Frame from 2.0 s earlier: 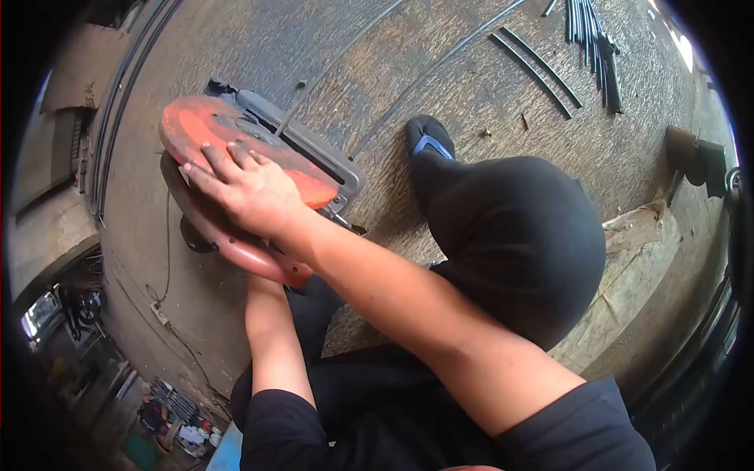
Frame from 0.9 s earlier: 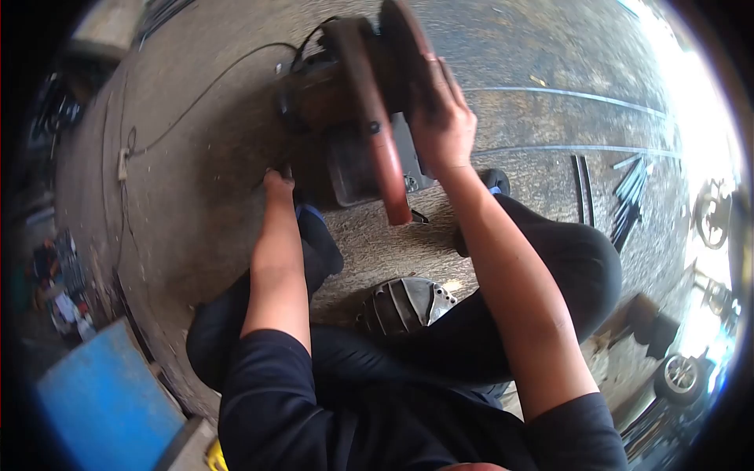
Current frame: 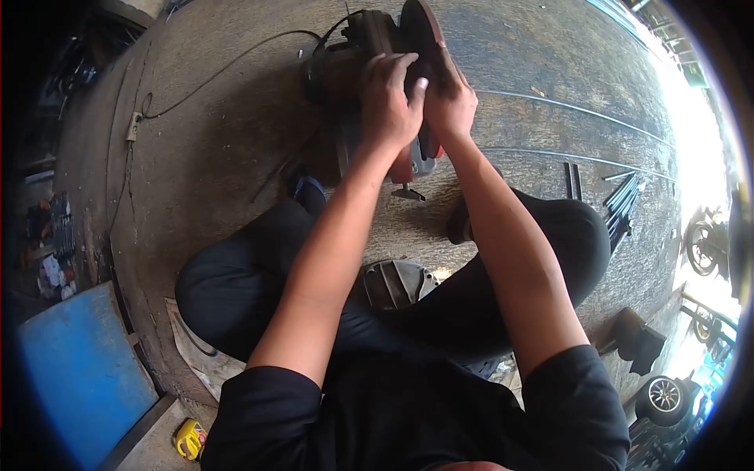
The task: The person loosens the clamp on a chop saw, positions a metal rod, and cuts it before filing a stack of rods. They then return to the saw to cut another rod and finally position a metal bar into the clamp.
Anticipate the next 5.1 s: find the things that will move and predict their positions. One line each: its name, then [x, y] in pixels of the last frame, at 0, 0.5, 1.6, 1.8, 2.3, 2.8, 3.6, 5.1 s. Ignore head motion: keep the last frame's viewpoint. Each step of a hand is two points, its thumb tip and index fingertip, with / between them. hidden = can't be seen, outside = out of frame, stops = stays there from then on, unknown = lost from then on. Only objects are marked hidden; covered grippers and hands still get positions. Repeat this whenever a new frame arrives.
right hand: [434, 68]/[443, 49] [403, 200]/[405, 197] [409, 197]/[427, 191] [403, 189]/[412, 187] [412, 188]/[418, 188] [404, 197]/[418, 186] [402, 189]/[406, 179] [409, 173]/[406, 180]

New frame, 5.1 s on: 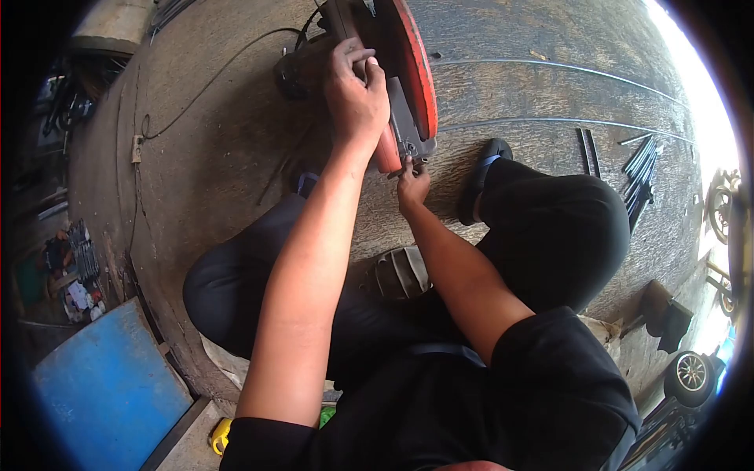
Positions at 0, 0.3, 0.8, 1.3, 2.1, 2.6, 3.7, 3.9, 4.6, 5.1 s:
red chop saw: [365, 77] [367, 79] [377, 88] [381, 81] [379, 79] [367, 84] [364, 73] stops
left hand: [371, 62]/[354, 44] [363, 153]/[363, 153] [395, 164]/[397, 161] [388, 169]/[373, 159] [390, 167]/[391, 166] [384, 176]/[386, 167] [380, 116]/[367, 86] [386, 113]/[374, 85] [386, 113]/[374, 73] [373, 62]/[350, 59]
right hand: [408, 157]/[407, 164] [425, 150]/[425, 153] [431, 154]/[433, 156] [437, 162]/[422, 168] [428, 152]/[410, 161] [429, 155]/[404, 151] [430, 164]/[402, 148] [428, 164]/[402, 148] [427, 156]/[400, 145] [431, 161]/[397, 162]

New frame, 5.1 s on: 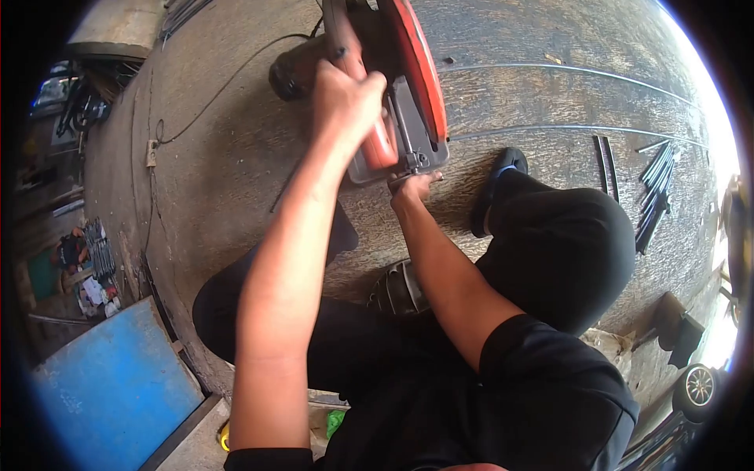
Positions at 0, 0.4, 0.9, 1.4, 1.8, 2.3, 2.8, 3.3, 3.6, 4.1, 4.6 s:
red chop saw: [368, 85] [354, 73] [354, 72] [351, 71] [349, 66] [350, 57] [352, 68] [356, 76] [358, 79] [360, 83] [361, 84]
left hand: [376, 76]/[353, 72] outside [335, 0]/[332, 1] [368, 58]/[331, 53] [375, 84]/[336, 60] [377, 101]/[362, 97] [384, 111]/[367, 105] [388, 119]/[370, 115] [391, 122]/[372, 118] [393, 128]/[373, 120] [395, 129]/[372, 116]
right hand: [443, 173]/[409, 173] [455, 157]/[443, 162] outside [394, 45]/[418, 4] [401, 57]/[419, 20] [406, 76]/[416, 32] [411, 86]/[424, 42] [412, 94]/[427, 51] [413, 97]/[429, 55] [413, 101]/[429, 58] [415, 105]/[431, 62]

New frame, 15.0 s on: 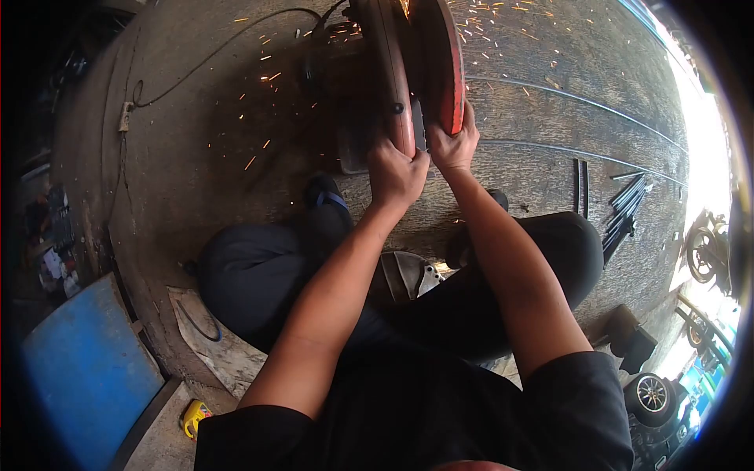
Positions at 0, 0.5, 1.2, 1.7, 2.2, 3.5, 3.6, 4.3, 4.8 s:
red chop saw: [394, 84] [393, 84] [393, 85] [393, 86] [393, 87] [391, 86] [390, 79] [396, 67] [402, 76]
left hand: [418, 147]/[400, 129] [419, 147]/[398, 129] [418, 149]/[398, 128] [417, 149]/[398, 129] [417, 149]/[398, 128] [418, 150]/[397, 126] [418, 132]/[397, 110] [425, 7]/[415, 14] [423, 11]/[414, 18]
right hand: [436, 124]/[456, 92] [436, 124]/[456, 93] [436, 125]/[457, 93] [435, 125]/[456, 93] [435, 126]/[455, 94] [434, 122]/[451, 96] [443, 105]/[455, 87] [399, 180]/[402, 175] [362, 226]/[362, 216]

